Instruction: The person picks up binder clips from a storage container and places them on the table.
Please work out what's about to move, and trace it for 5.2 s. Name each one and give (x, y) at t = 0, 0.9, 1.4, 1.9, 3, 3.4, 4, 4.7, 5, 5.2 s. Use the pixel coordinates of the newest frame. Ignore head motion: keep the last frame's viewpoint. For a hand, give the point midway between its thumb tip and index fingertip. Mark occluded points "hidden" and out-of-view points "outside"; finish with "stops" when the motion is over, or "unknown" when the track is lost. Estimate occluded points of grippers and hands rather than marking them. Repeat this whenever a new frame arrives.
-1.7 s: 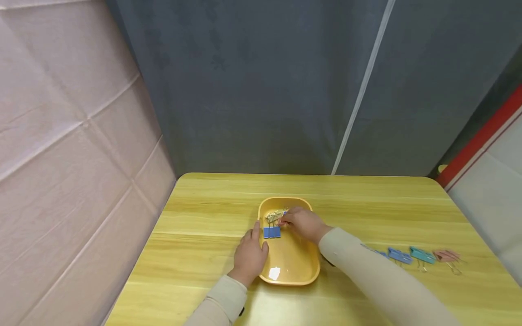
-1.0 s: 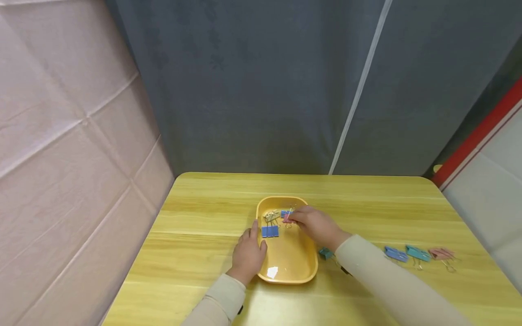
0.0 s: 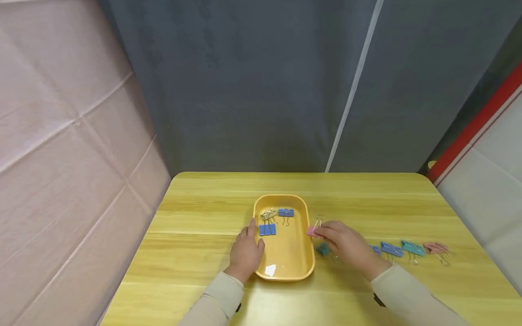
pink binder clip: (313, 232) (326, 256) (328, 267) (326, 275) (327, 281) stops
right hand: (319, 238) (332, 264) (334, 277) (330, 283) (333, 289) (334, 289) (340, 287) (334, 254) (324, 239) (313, 234)

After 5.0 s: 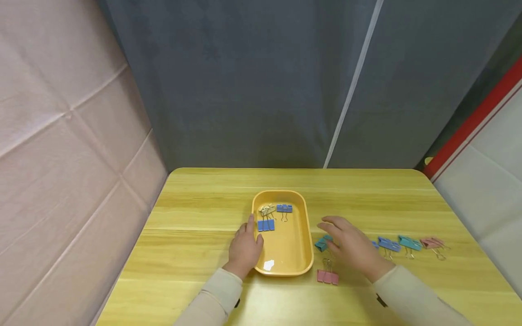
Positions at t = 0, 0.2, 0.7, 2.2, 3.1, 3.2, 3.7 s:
right hand: (323, 235) (313, 230) (289, 228) (267, 229) (270, 234) stops

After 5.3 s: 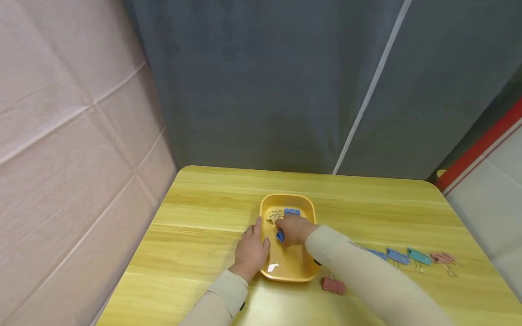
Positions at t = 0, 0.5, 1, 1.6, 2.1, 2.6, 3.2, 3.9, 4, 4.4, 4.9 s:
blue binder clip: (281, 236) (284, 237) (295, 236) (308, 240) (325, 249) (341, 258) (361, 272) (365, 288) (365, 289) stops
right hand: (282, 241) (285, 242) (295, 241) (309, 245) (323, 254) (340, 264) (359, 279) (364, 295) stops

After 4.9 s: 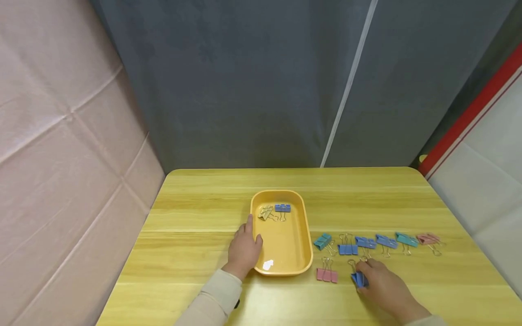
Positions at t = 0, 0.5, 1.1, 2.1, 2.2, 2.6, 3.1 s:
right hand: (359, 286) (356, 285) (351, 285) (352, 283) (353, 283) (356, 276) (340, 245)

